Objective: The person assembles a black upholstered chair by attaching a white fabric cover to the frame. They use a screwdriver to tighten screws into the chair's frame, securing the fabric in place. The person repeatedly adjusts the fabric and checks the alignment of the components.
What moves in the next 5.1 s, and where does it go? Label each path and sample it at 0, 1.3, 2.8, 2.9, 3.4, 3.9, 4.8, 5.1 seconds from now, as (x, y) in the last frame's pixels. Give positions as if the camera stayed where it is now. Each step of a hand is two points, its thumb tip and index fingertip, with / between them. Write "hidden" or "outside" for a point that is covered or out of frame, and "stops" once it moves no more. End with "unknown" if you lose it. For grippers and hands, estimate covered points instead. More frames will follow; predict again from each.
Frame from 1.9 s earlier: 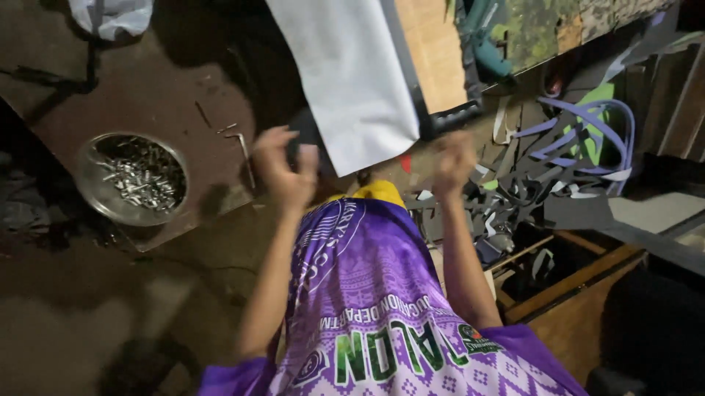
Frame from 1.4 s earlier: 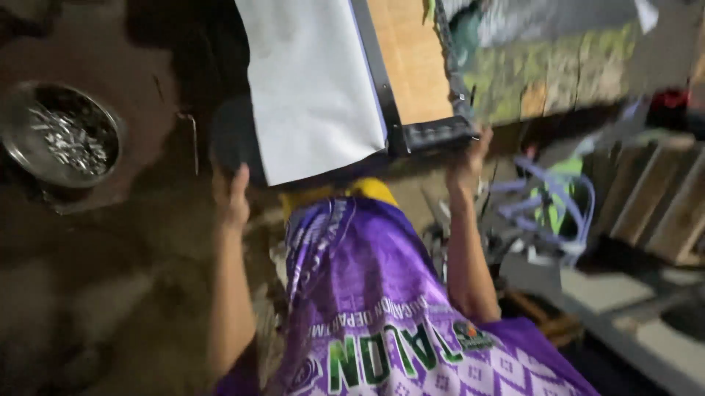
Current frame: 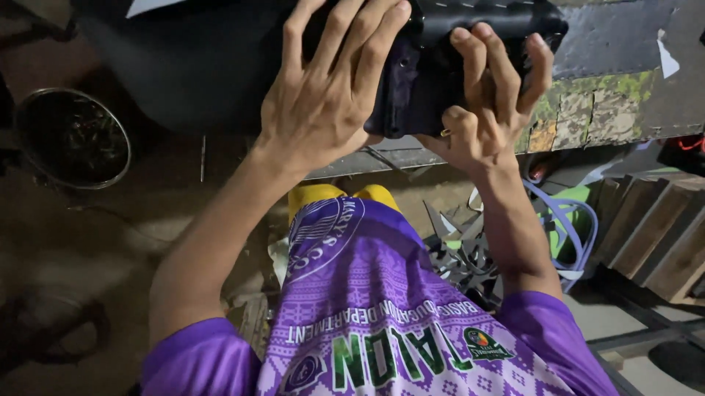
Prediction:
black upholstered chair seat with white fabric and wooden panel: (331, 55) (341, 50) (354, 25) (357, 19) (341, 32) (361, 22) outside outside
small brass screw: (446, 132) (625, 76) (657, 28) hidden hidden hidden (535, 61) (524, 68)
left hand: (363, 50)/(401, 2) (389, 18)/outside (421, 65)/outside (416, 63)/outside (453, 112)/outside (426, 62)/outside (373, 8)/outside outside
right hand: (394, 129)/(453, 107) (529, 92)/(628, 68) (483, 106)/outside (486, 99)/outside (502, 98)/(555, 91) (584, 84)/(600, 75) (460, 68)/outside (531, 57)/outside

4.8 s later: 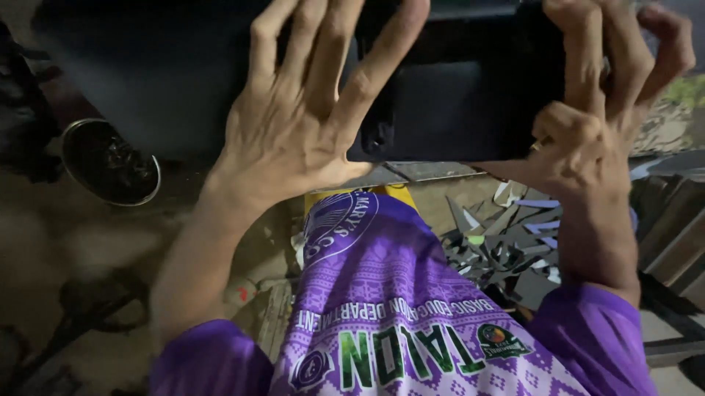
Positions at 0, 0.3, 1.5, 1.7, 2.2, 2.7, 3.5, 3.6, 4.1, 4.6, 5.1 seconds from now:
black upholstered chair seat with white fabric and wooden panel: (331, 66) (315, 72) (319, 66) (313, 76) (316, 73) (318, 66) (455, 78) (487, 71) (521, 27) (550, 21) (526, 31)
small brass screw: (535, 145) (523, 151) (476, 173) (471, 173) (461, 173) (567, 116) outside outside outside outside outside
left hand: (368, 78)/(409, 16) (391, 76)/(410, 74) (351, 80)/(410, 26) (378, 77)/(406, 44) (441, 144)/(417, 13) (459, 148)/(408, 10) (535, 148)/(544, 34) (565, 133)/(560, 21) (598, 95)/outside (571, 85)/outside (597, 90)/outside
right hand: (457, 142)/(582, 9) (533, 136)/(551, 70) (395, 165)/(485, 142) (433, 155)/(480, 110) (408, 152)/(472, 81) (617, 153)/(625, 58) (676, 19)/outside outside outside outside outside

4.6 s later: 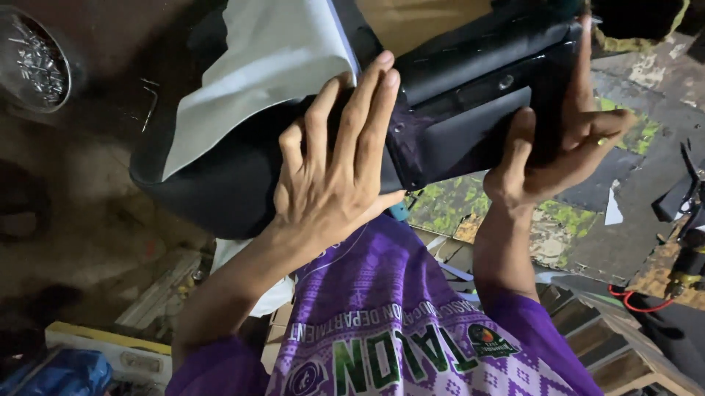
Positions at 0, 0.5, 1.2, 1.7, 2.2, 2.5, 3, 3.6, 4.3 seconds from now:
black upholstered chair seat with white fabric and wooden panel: (352, 99) (346, 101) (336, 104) (334, 103) (321, 110) (322, 102) (308, 111) (288, 126) (282, 137)
small brass screw: (601, 141) (571, 127) (508, 127) (466, 126) (383, 130) hidden hidden hidden hidden
left hand: (405, 165)/(387, 78) (422, 177)/(381, 54) (429, 175)/(374, 62) (422, 188)/(381, 71) (428, 191)/(382, 66) (417, 163)/(386, 69) (434, 175)/(379, 87) (380, 162)/(371, 121) (379, 193)/(373, 153)
right hand: (535, 120)/(638, 101) (525, 108)/(547, 121) (606, 100)/(629, 36) (474, 137)/(486, 138) (392, 146)/(394, 144) (397, 135)/(401, 153) (419, 156)/(398, 140) (421, 180)/(430, 176) (406, 189)/(425, 213)

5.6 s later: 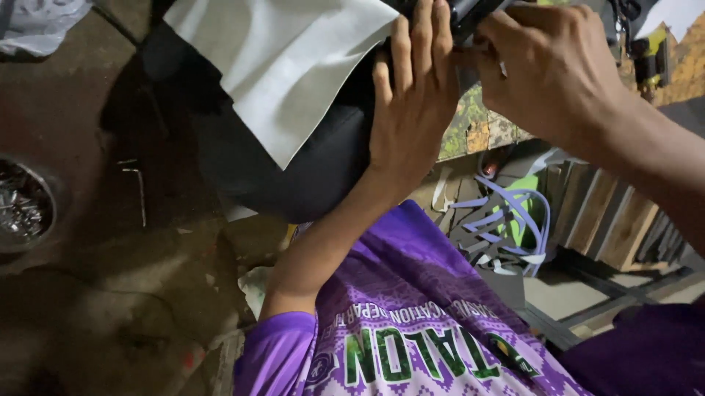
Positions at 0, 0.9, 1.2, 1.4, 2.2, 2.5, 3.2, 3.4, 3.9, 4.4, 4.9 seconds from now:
black upholstered chair seat with white fabric and wooden panel: (331, 55) (325, 48) (326, 50) (327, 50) (330, 47) (338, 51) (340, 62) (344, 59) (323, 21) outside outside
small brass screw: hidden (448, 29) (446, 35) (449, 45) (453, 48) (451, 50) (454, 68) (455, 58) (457, 30) outside hidden
left hand: (443, 54)/(438, 5) (452, 84)/outside (449, 84)/outside (449, 40)/outside (480, 59)/outside (438, 47)/(435, 4) (460, 80)/(442, 27) (457, 54)/(442, 16) (467, 41)/outside outside outside
right hand: (478, 36)/(496, 55) (473, 41)/(472, 27) (466, 43)/(464, 26) (469, 54)/(467, 45) (462, 49)/(486, 63) (484, 46)/(478, 56) (477, 71)/(482, 90) (456, 63)/(483, 97) outside (421, 48)/outside outside

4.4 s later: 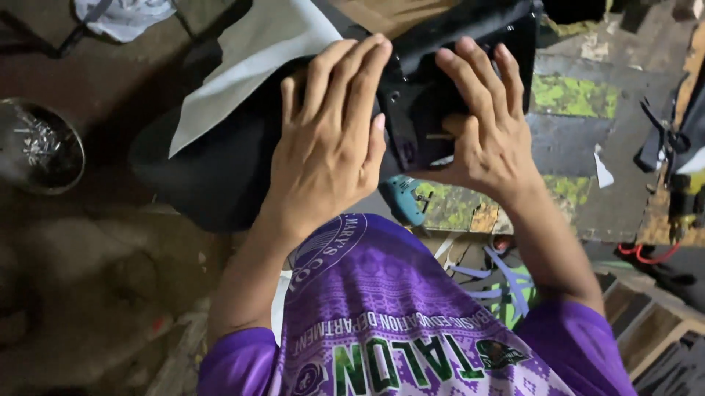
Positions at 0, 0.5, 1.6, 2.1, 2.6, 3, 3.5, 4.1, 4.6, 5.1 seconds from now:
black upholstered chair seat with white fabric and wooden panel: (336, 82) (334, 84) (318, 91) (300, 102) (299, 101) (293, 106) (298, 103) (312, 115) (317, 123) (326, 137)
small brass screw: (438, 136) hidden (398, 119) (396, 117) (394, 116) (410, 120) hidden hidden hidden hidden
left hand: (383, 112)/(386, 42) (372, 116)/(380, 67) (366, 84)/(381, 63) (394, 132)/(375, 71) (423, 131)/(376, 61) (379, 111)/(379, 75) (408, 143)/(382, 78) (388, 144)/(387, 89) (396, 160)/(393, 105) (397, 181)/(403, 143)
right hand: (395, 166)/(451, 121) (426, 136)/(449, 120) (413, 117)/(413, 119) (410, 130)/(407, 133) (411, 121)/(405, 121) (429, 124)/(436, 137) (418, 124)/(436, 132) (427, 131)/(426, 129) (425, 143)/(434, 147) (430, 177)/(434, 169)

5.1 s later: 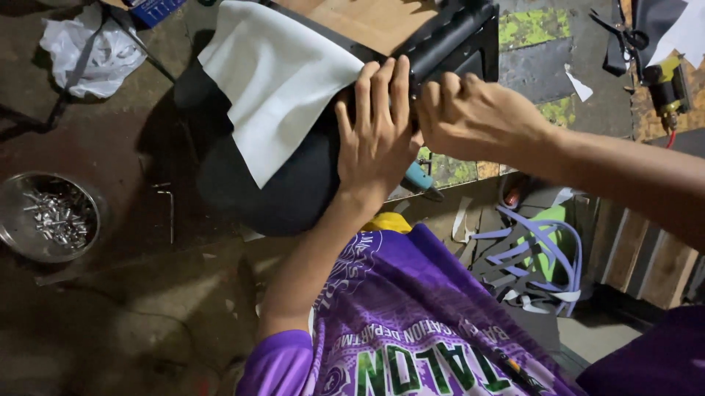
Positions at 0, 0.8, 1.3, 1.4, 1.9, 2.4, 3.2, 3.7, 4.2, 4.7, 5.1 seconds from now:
black upholstered chair seat with white fabric and wooden panel: (331, 77) (331, 121) (342, 129) (338, 123) (324, 133) (271, 116) (238, 142) stops
small brass screw: hidden (434, 197) (417, 214) (414, 212) (414, 218) hidden hidden hidden hidden hidden hidden
left hand: (405, 104)/(401, 58) (247, 196)/(246, 188) (292, 173)/(288, 161) (292, 157)/(288, 155) (299, 132)/(294, 134) (229, 112)/(240, 121) (70, 219)/(68, 215) (53, 207)/(50, 204) (81, 232)/(81, 229) (86, 219)/(83, 236) (88, 228)/(69, 232)
right hand: (434, 93)/(434, 86) (435, 201)/(434, 220) (419, 212)/(419, 231) (459, 217)/(438, 215) (401, 110)/(402, 88) (355, 121)/(357, 100) (348, 176)/(347, 173) (347, 180)/(344, 177) (341, 178)/(342, 176) (348, 179)/(343, 177) (360, 183)/(353, 178)

